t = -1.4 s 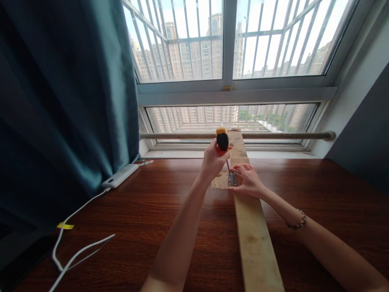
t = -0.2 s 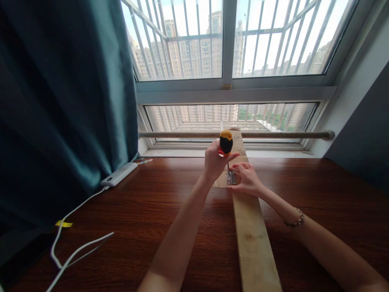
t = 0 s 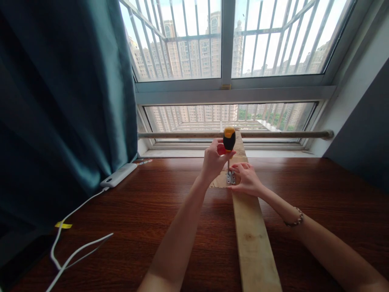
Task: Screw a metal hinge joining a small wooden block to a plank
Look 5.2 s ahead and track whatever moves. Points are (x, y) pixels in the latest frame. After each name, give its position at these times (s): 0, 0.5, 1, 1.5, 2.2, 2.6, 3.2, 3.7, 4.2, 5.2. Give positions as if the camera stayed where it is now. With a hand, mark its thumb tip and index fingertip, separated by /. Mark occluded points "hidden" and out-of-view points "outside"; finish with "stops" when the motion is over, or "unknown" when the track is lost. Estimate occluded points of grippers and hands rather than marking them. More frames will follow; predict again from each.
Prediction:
black and yellow screwdriver: (229, 147) (227, 148) (230, 146) (229, 145) (228, 142) (229, 143) (230, 144) (234, 145) (235, 146) (240, 145)
left hand: (235, 152)/(228, 144) (238, 154)/(229, 150) (236, 153)/(233, 139) (234, 151)/(232, 143) (234, 147)/(230, 141) (234, 149)/(231, 142) (237, 150)/(233, 143) (239, 153)/(237, 143) (241, 155)/(237, 147) (252, 152)/(243, 145)

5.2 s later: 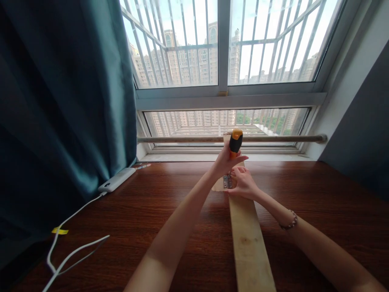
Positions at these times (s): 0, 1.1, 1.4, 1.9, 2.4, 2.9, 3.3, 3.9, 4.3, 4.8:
black and yellow screwdriver: (235, 150) (231, 150) (231, 152) (233, 150) (232, 152) (233, 151) (233, 156) (229, 149) (201, 148) (206, 154)
left hand: (246, 157)/(238, 150) (245, 157)/(235, 153) (243, 164)/(235, 150) (239, 156)/(238, 153) (245, 159)/(237, 158) (239, 161)/(234, 153) (244, 163)/(238, 162) (234, 155)/(236, 150) (208, 150)/(208, 147) (213, 158)/(213, 156)

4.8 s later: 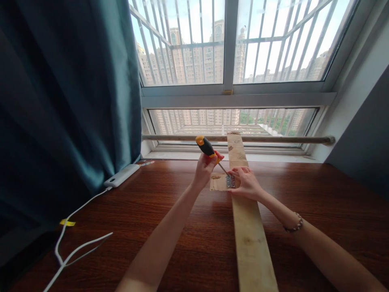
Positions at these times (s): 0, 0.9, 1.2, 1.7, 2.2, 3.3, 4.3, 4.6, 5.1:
black and yellow screwdriver: (211, 152) (211, 153) (216, 153) (220, 158) (226, 158) (204, 182) (229, 174) (238, 176) (257, 181)
small wooden block: (219, 182) (219, 182) (219, 182) (219, 182) (219, 182) (221, 180) hidden hidden (233, 181)
left hand: (218, 156)/(218, 154) (219, 158)/(218, 155) (222, 160)/(221, 155) (228, 164)/(223, 158) (229, 167)/(230, 158) (214, 179)/(210, 179) (245, 176)/(237, 174) (250, 183)/(245, 178) (255, 188)/(252, 181)
right hand: (229, 190)/(230, 172) (230, 190)/(230, 172) (229, 190)/(230, 172) (229, 190)/(230, 172) (229, 190)/(230, 172) (229, 190)/(230, 171) (240, 176)/(240, 186) (254, 168)/(247, 171) (261, 167)/(257, 170)

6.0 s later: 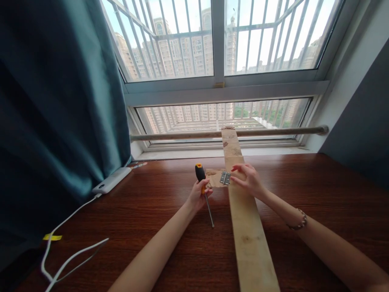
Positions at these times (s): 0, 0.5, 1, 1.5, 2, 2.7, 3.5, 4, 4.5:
metal screw: hidden hidden (288, 218) (292, 220) (269, 197) (224, 184) hidden hidden hidden
metal screw: hidden hidden (296, 225) (296, 225) (296, 225) hidden hidden (298, 224) (240, 184)
right hand: (233, 177)/(233, 169) (224, 189)/(222, 164) (240, 181)/(239, 163) (287, 214)/(289, 213) (268, 191)/(270, 191) (229, 182)/(225, 185) (247, 185)/(247, 179) (302, 227)/(305, 231) (249, 182)/(248, 187)

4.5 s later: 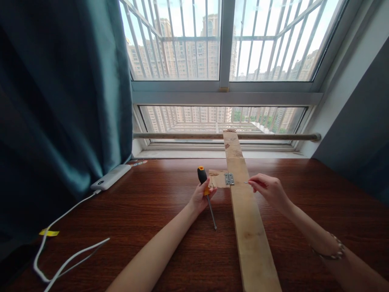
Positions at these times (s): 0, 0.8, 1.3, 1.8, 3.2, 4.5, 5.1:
black and yellow screwdriver: (205, 187) (205, 187) (205, 186) (205, 187) (204, 156) (209, 156) (210, 157)
metal screw: (244, 182) (230, 180) hidden hidden hidden hidden hidden
left hand: (210, 179)/(209, 182) (209, 179)/(209, 182) (210, 179)/(208, 182) (209, 179)/(209, 181) (215, 150)/(208, 155) (223, 152)/(216, 156) (226, 154)/(217, 158)
right hand: (252, 181)/(250, 186) (230, 178)/(234, 184) (232, 186)/(231, 165) (229, 188)/(226, 168) stops

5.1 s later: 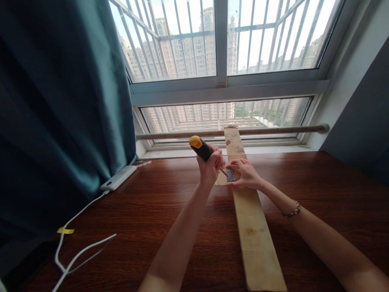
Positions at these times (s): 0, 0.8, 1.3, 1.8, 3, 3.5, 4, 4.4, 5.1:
black and yellow screwdriver: (207, 154) (209, 154) (207, 154) (205, 155) (205, 156) (207, 156) (205, 155) (205, 156) (205, 166)
left hand: (222, 150)/(214, 155) (223, 150)/(215, 156) (221, 150)/(214, 155) (220, 150)/(212, 155) (220, 163)/(219, 162) (220, 163)/(220, 161) (219, 162)/(219, 161) (219, 161)/(218, 160) (220, 171)/(215, 167)

